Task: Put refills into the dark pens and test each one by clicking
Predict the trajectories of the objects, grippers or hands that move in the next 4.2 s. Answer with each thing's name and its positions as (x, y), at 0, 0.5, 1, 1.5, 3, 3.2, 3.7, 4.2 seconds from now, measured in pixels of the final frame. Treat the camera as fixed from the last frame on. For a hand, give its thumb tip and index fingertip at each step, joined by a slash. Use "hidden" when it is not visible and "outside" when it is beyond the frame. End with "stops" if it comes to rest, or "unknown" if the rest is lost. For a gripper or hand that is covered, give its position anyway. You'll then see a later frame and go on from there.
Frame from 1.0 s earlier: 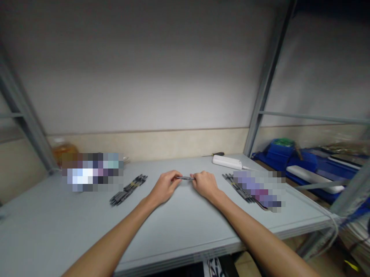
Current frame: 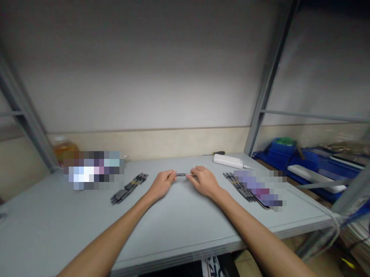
dark click pen: (182, 175) (181, 173) (180, 171) (177, 169) (170, 167) (171, 168) (175, 170) (175, 168)
left hand: (176, 172)/(175, 182) (174, 170)/(172, 180) (174, 168)/(175, 170) (172, 166)/(171, 175) (165, 162)/(161, 174) (166, 162)/(162, 174) (172, 166)/(169, 177) (171, 167)/(170, 169)
right hand: (188, 176)/(191, 177) (192, 170)/(193, 175) (193, 170)/(194, 168) (192, 172)/(193, 167) (200, 162)/(200, 159) (198, 164)/(199, 161) (194, 167)/(194, 168) (194, 166)/(194, 163)

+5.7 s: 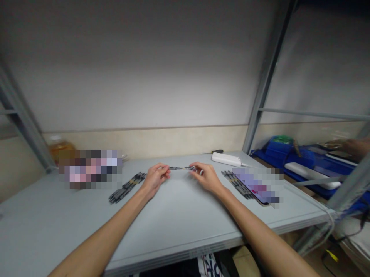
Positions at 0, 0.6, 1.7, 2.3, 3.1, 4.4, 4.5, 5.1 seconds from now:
dark click pen: (176, 168) (179, 170) (179, 174) (188, 172) (199, 170) (204, 169) (209, 171) (224, 176)
left hand: (171, 167)/(168, 168) (172, 170)/(171, 170) (172, 173)/(173, 180) (182, 178)/(182, 182) (176, 179)/(175, 183) (175, 182)/(175, 186) stops
right hand: (189, 172)/(188, 166) (191, 169)/(190, 177) (189, 170)/(190, 178) (198, 156)/(196, 160) (201, 145)/(205, 152) (201, 170)/(199, 172) (206, 172)/(206, 174) (224, 174)/(222, 170)

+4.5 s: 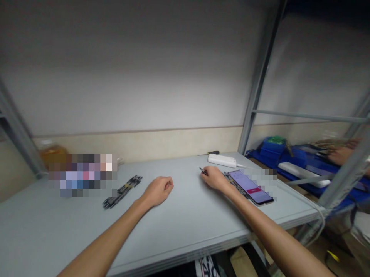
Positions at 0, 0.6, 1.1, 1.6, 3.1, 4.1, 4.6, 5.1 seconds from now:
dark click pen: (205, 173) (221, 177) (223, 181) (225, 186) stops
dark click pen: hidden hidden hidden hidden (146, 175) (174, 172) (183, 179) (182, 184)
bunch of dark pens: (123, 192) (123, 192) (123, 192) (120, 191) (133, 187) stops
left hand: (172, 185)/(172, 189) (172, 185)/(172, 189) (159, 180)/(162, 176) (138, 183)/(139, 176) (144, 176)/(143, 177) (167, 174)/(169, 172) (177, 182)/(178, 181) (175, 186)/(175, 188)
right hand: (203, 173)/(203, 176) (220, 175)/(219, 172) (208, 175)/(208, 171) (190, 176)/(189, 172) (188, 182)/(186, 181) (189, 172)/(187, 174) (186, 181)/(188, 184) (188, 181)/(187, 182)

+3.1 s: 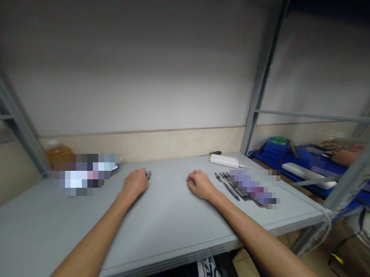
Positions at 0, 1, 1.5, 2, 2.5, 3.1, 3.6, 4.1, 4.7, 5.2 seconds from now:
dark click pen: (148, 175) (176, 172) (184, 180) (183, 184) (183, 181) (178, 173) (175, 172) (170, 171) (166, 168) (167, 169)
left hand: (147, 176)/(145, 177) (169, 174)/(171, 173) (178, 182)/(180, 181) (177, 186)/(177, 188) (180, 178)/(180, 185) (173, 172)/(172, 174) (171, 170)/(170, 177) (165, 166)/(162, 179) (161, 163)/(159, 177) (161, 163)/(159, 177)
right hand: (189, 183)/(187, 181) (191, 172)/(189, 174) (188, 181)/(190, 184) (190, 182)/(189, 182) (189, 178)/(192, 180) (189, 175)/(189, 173) (192, 171)/(190, 170) (195, 168)/(194, 165) (198, 165)/(197, 162) (198, 164)/(198, 161)

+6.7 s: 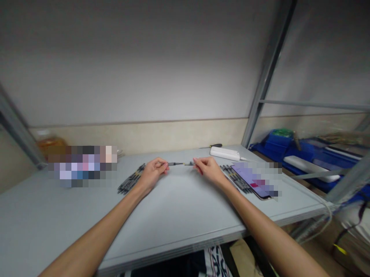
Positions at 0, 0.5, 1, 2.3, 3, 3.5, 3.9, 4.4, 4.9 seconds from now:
dark click pen: (173, 164) (174, 164) (174, 165) (177, 166) (176, 167) (178, 165) (180, 169) (179, 169) (188, 168)
left hand: (170, 164)/(167, 165) (170, 164)/(166, 165) (171, 165)/(167, 167) (171, 166)/(171, 167) (169, 166)/(171, 167) (172, 166)/(173, 167) (177, 171)/(178, 178) (174, 172)/(177, 175) (182, 175)/(184, 180)
right hand: (193, 159)/(194, 169) (192, 160)/(192, 169) (191, 164)/(189, 166) (189, 165)/(189, 167) (189, 167)/(189, 173) (190, 163)/(191, 168) (189, 163)/(189, 167) (187, 166)/(186, 170) (195, 155)/(193, 159)

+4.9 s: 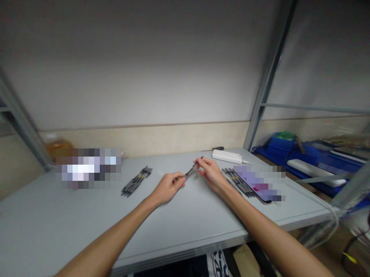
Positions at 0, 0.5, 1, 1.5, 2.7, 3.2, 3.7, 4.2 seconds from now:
dark click pen: (190, 171) (210, 175) (210, 177) (210, 177) (210, 174) (212, 176) (210, 179) (218, 187)
left hand: (185, 178)/(187, 183) (184, 181)/(185, 187) (183, 181)/(183, 188) stops
right hand: (197, 158)/(195, 163) (218, 151)/(219, 162) (216, 153)/(219, 162) (216, 154)/(220, 162) (214, 152)/(214, 158) (216, 151)/(216, 160) (200, 163)/(198, 164) (208, 171)/(210, 172)

